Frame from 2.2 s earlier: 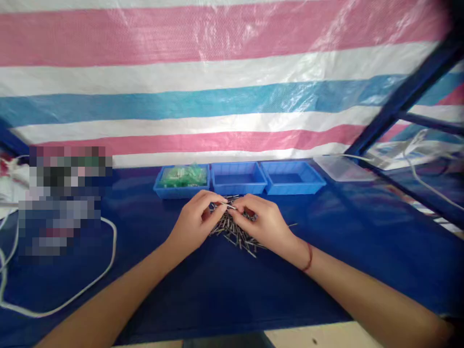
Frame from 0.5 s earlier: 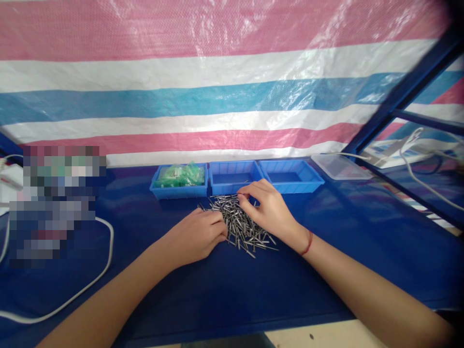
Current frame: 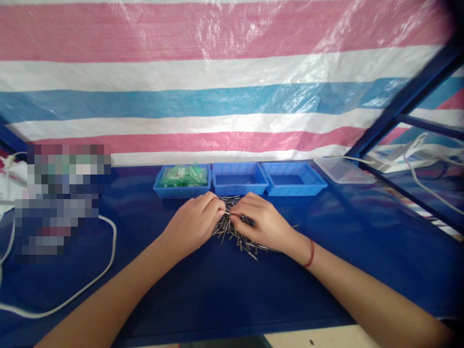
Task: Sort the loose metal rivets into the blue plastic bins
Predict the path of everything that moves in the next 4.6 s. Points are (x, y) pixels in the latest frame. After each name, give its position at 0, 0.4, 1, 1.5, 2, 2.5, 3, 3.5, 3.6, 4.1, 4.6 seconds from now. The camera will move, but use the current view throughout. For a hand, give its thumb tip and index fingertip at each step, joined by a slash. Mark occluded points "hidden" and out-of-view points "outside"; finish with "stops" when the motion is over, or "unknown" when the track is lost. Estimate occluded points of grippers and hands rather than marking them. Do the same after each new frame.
metal rivet: (228, 213) (231, 209) (232, 208) (255, 172) hidden hidden hidden hidden hidden hidden hidden
left hand: (223, 211)/(222, 215) (227, 211)/(225, 211) (226, 210)/(227, 209) (224, 214)/(227, 215) (237, 240)/(238, 235) (233, 219)/(231, 222) (229, 209)/(230, 209) (231, 211)/(232, 214) (230, 211)/(232, 212) (234, 216)/(232, 216) (228, 212)/(227, 205)
right hand: (233, 218)/(232, 223) (233, 215)/(231, 218) (235, 214)/(235, 214) (256, 178)/(256, 174) (242, 202)/(238, 204) (237, 210)/(235, 218) (239, 209)/(238, 212) (238, 210)/(238, 210) (237, 212)/(238, 208) (237, 214)/(235, 212) (239, 207)/(233, 208)

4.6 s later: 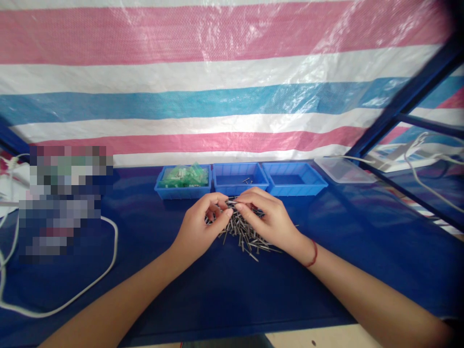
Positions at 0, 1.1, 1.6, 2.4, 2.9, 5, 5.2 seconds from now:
metal rivet: (233, 204) (229, 184) (229, 184) hidden hidden hidden hidden
left hand: (228, 212)/(228, 205) (239, 237)/(240, 233) (238, 233)/(233, 233) (231, 214)/(231, 208) (227, 212)/(225, 214) (218, 226)/(215, 228) (222, 222)/(223, 218)
right hand: (240, 207)/(234, 208) (239, 204)/(241, 215) (238, 205)/(240, 216) (236, 209)/(236, 214) (236, 210)/(232, 210) unknown

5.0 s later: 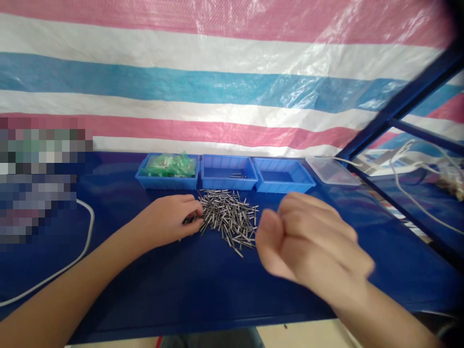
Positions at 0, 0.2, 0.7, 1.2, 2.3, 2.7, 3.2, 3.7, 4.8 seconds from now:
metal rivet: hidden hidden hidden hidden (216, 203) (215, 205) (217, 203) (234, 175) hidden
left hand: (199, 221)/(197, 222) (204, 217)/(206, 213) (208, 217)/(213, 212) (207, 212)/(205, 212) (213, 207)/(213, 206) (216, 209)/(215, 211) (213, 208)/(211, 208) (207, 210)/(211, 210) (199, 224)/(196, 227)

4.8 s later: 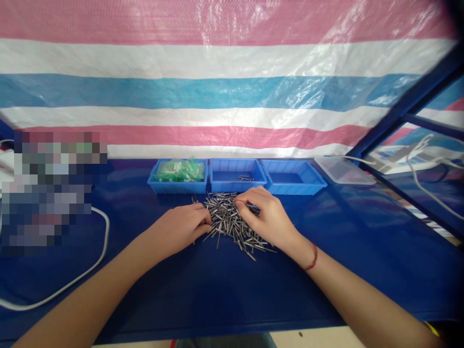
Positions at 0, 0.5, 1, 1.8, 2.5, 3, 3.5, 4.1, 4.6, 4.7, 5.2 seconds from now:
metal rivet: hidden hidden hidden hidden hidden (217, 209) (221, 207) (222, 198) hidden hidden hidden
left hand: (211, 226)/(207, 229) (216, 228)/(210, 231) (224, 212)/(226, 210) (221, 208)/(221, 196) (208, 226)/(203, 226) (213, 213)/(210, 216) (220, 212)/(219, 213) (216, 207)/(215, 207) (195, 228)/(185, 225) (196, 237)/(186, 231) (206, 227)/(203, 233)
right hand: (239, 203)/(236, 209) (231, 212)/(229, 219) (229, 214)/(226, 215) (230, 212)/(235, 217) (239, 190)/(236, 186) (226, 212)/(230, 214) (224, 208)/(224, 213) (230, 201)/(223, 199) (232, 194)/(231, 193) (227, 206)/(225, 207) (219, 224)/(219, 227)

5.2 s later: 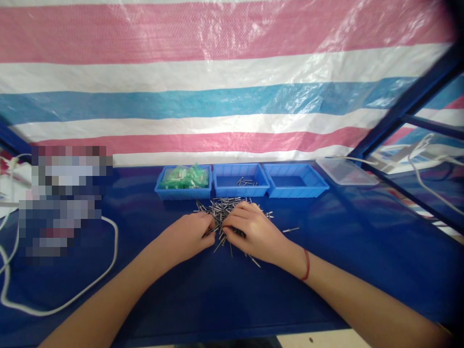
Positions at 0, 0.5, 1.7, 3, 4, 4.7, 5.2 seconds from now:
metal rivet: hidden hidden (222, 217) (241, 178) hidden hidden hidden
left hand: (214, 233)/(210, 238) (213, 224)/(213, 230) (218, 215)/(217, 219) (219, 208)/(224, 200) (212, 217)/(211, 221) (218, 225)/(212, 222) (213, 223)/(210, 222)
right hand: (226, 230)/(226, 233) (225, 229)/(219, 223) (228, 219)/(223, 222) (245, 185)/(244, 182) (240, 205)/(232, 202) (238, 209)/(229, 205) (234, 214)/(227, 215)

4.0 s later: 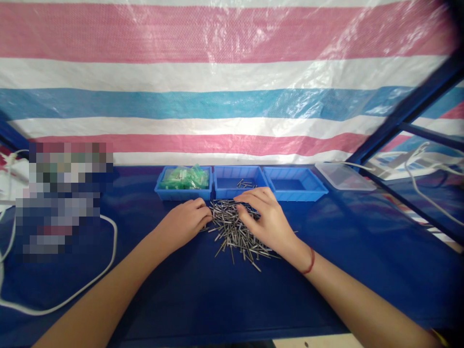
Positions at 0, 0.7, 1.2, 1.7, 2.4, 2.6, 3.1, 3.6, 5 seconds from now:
metal rivet: hidden hidden hidden hidden (222, 218) (228, 213) (229, 211) (244, 182) hidden
left hand: (212, 218)/(211, 222) (217, 226)/(212, 223) (212, 224)/(210, 223) (213, 222)/(212, 225) (220, 218)/(220, 220) (226, 215)/(226, 210) (225, 212)/(226, 213) (221, 211)/(227, 206) (224, 215)/(228, 214)
right hand: (241, 207)/(233, 203) (238, 210)/(230, 207) (234, 216)/(227, 217) (232, 218)/(225, 219) (227, 222)/(224, 225) (229, 220)/(224, 222) (231, 216)/(233, 216) (247, 190)/(248, 190) (231, 219)/(227, 224)

